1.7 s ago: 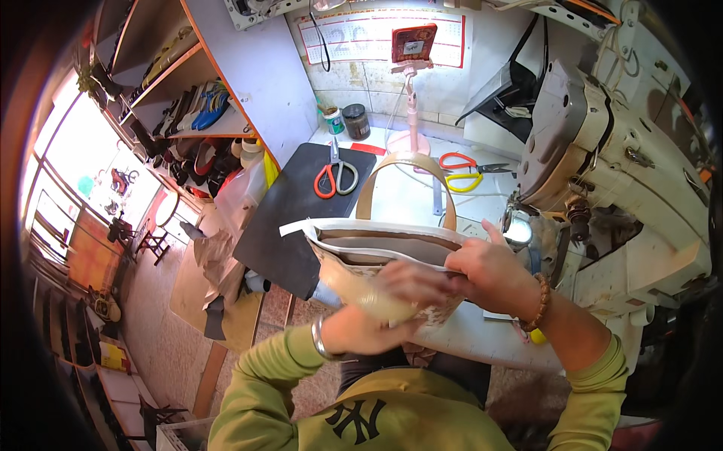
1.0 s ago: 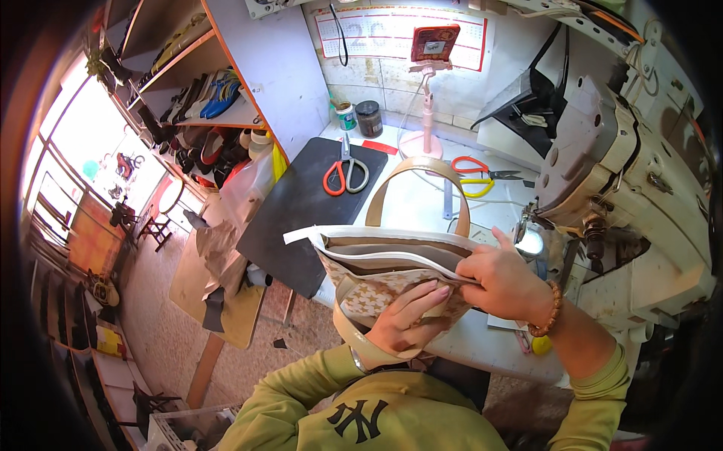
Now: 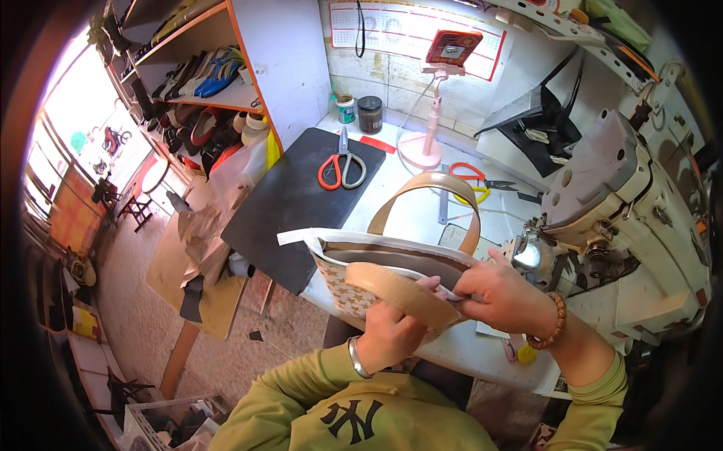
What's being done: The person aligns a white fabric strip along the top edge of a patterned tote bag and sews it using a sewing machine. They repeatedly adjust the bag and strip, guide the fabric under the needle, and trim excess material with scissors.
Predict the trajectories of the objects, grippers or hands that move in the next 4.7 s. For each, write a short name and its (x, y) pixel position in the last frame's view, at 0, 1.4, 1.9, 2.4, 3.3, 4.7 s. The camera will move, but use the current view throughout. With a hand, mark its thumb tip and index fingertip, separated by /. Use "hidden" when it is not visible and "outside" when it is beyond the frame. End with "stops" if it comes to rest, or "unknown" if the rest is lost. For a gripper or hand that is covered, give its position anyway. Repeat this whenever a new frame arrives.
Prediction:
star-patterned tote bag with tan handles and white trim: (390, 276) (387, 292) (391, 300) (387, 287) (387, 277) (388, 284)
left hand: (428, 310)/(439, 292) (419, 354)/(429, 349) (315, 240)/(325, 230) (432, 324)/(432, 311) (448, 321)/(448, 279) (439, 319)/(437, 317)
right hand: (463, 304)/(458, 301) (457, 323)/(454, 319) (455, 321)/(453, 316) (460, 311)/(457, 309) (452, 312)/(453, 303) (449, 314)/(449, 310)

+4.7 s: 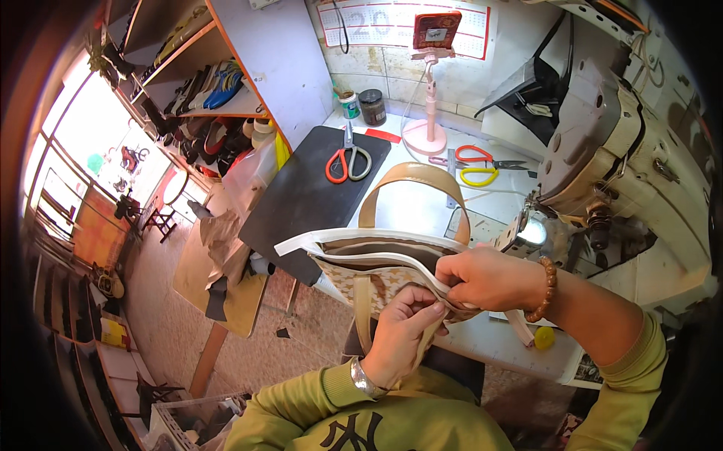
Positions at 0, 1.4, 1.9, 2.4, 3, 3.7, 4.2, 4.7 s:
left hand: (439, 302)/(438, 300) (431, 307)/(426, 298) (438, 303)/(426, 287) (439, 302)/(425, 289) (439, 298)/(424, 289) (438, 302)/(427, 284) (439, 299)/(424, 292) (441, 292)/(427, 284)
right hand: (448, 296)/(450, 293) (451, 299)/(447, 298) (456, 287)/(454, 283) (475, 270)/(476, 265) (464, 301)/(466, 282) (454, 270)/(472, 247) (447, 281)/(447, 256) (441, 279)/(424, 257)

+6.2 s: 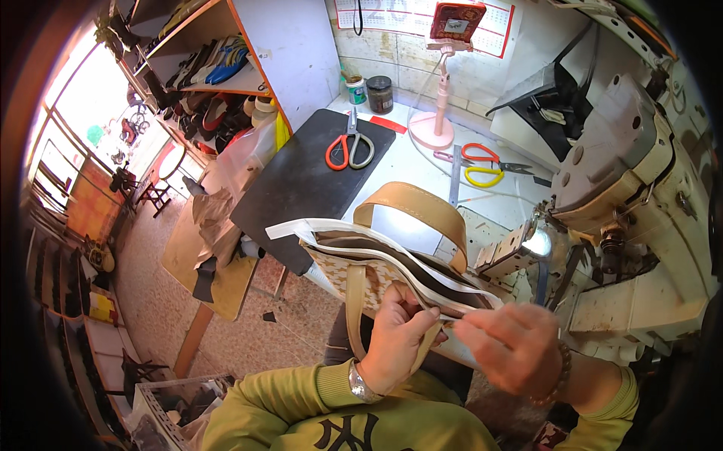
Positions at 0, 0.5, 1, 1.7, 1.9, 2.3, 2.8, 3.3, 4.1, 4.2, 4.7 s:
star-patterned tote bag with tan handles and white trim: (390, 271) (384, 270) (384, 267) (375, 276) (375, 281) (370, 287) (372, 284) (365, 287) (373, 305) (372, 306) (378, 282)
left hand: (434, 304)/(421, 297) (433, 310)/(422, 295) (431, 322)/(428, 297) (364, 323)/(347, 284) (364, 325)/(351, 290) (362, 321)/(348, 291) (360, 320)/(349, 298) (340, 311)/(320, 292) (308, 316)/(319, 305) (308, 315)/(319, 305) (323, 291)/(326, 272)
right hand: (477, 327)/(472, 316) (449, 309)/(440, 289) (454, 308)/(451, 297) (401, 282)/(415, 261) (371, 274)/(384, 250) (359, 268)/(358, 261) (350, 267)/(359, 260) (328, 264)/(335, 270) (345, 290)/(332, 284) (340, 288)/(327, 282) (338, 278)/(324, 274)

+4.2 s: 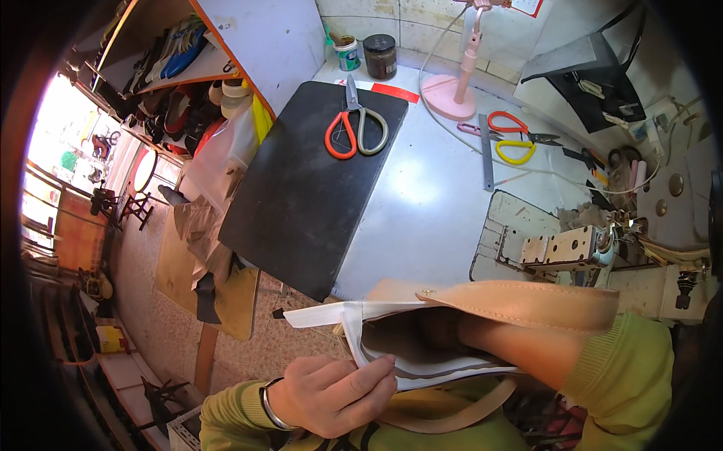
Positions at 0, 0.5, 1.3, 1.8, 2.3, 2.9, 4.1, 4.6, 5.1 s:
star-patterned tote bag with tan handles and white trim: (437, 346) (441, 319) (433, 346) (428, 343) (431, 341) (428, 341) (434, 336) (445, 338) (443, 337)
left hand: (370, 385)/(385, 376) (383, 354)/(389, 339) (404, 358)/(357, 292) (412, 347)/(381, 308) (410, 350)/(384, 309) (405, 353)/(376, 313) (396, 350)/(374, 314) (390, 349)/(368, 308) (389, 346)/(367, 306)
right hand: (385, 321)/(364, 313) (381, 311)/(360, 305) (403, 312)/(390, 306) (405, 290)/(380, 290) (403, 287)/(382, 281) (397, 287)/(384, 281) (382, 303)/(388, 302) (377, 300)/(379, 300) (377, 297)/(380, 297)

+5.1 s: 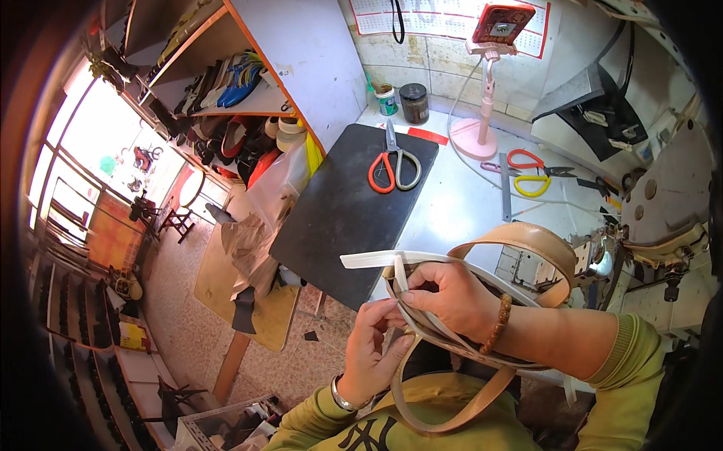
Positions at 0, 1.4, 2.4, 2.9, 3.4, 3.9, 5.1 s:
star-patterned tote bag with tan handles and white trim: (454, 333) (454, 331) (445, 319) (461, 309) (469, 302) (470, 311) (475, 320)
left hand: (410, 338)/(394, 301) (420, 315)/(416, 280) (423, 287)/(423, 273) (430, 269)/(426, 256) (421, 262)/(417, 251) (424, 354)/(428, 347) (425, 301)/(428, 293)
right hand: (403, 296)/(406, 298) (425, 279)/(424, 288) (478, 320)/(467, 293) (505, 328)/(497, 295) (509, 317)/(501, 293) (490, 333)/(490, 323) (513, 341)/(517, 326)

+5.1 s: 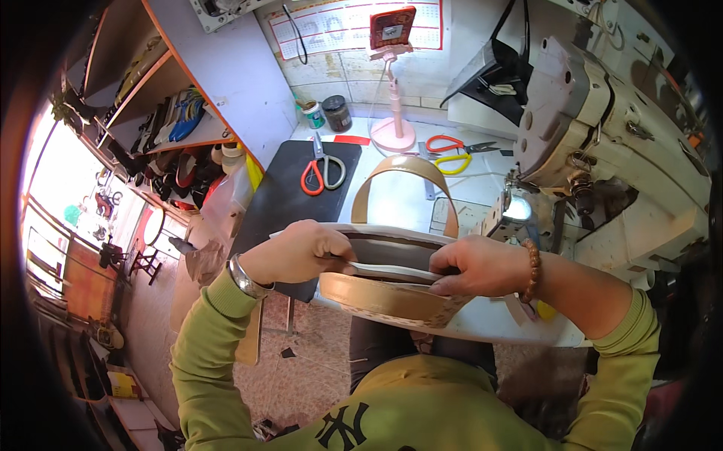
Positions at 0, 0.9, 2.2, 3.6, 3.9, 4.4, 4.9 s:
star-patterned tote bag with tan handles and white trim: (393, 280) (394, 273) (392, 273) (395, 262) (400, 259) (395, 260) (390, 259)
left hand: (345, 269)/(348, 263) (334, 260)/(338, 256) (321, 249)/(319, 242) (314, 246)/(316, 237) (314, 242)/(314, 231) (307, 243)/(311, 231) (317, 251)/(326, 234)
right hand: (434, 293)/(439, 280) (465, 278)/(465, 267) (491, 275)/(490, 263) (493, 260)/(489, 249) (488, 253)/(485, 245) (495, 259)/(496, 248) (502, 260)/(500, 247)

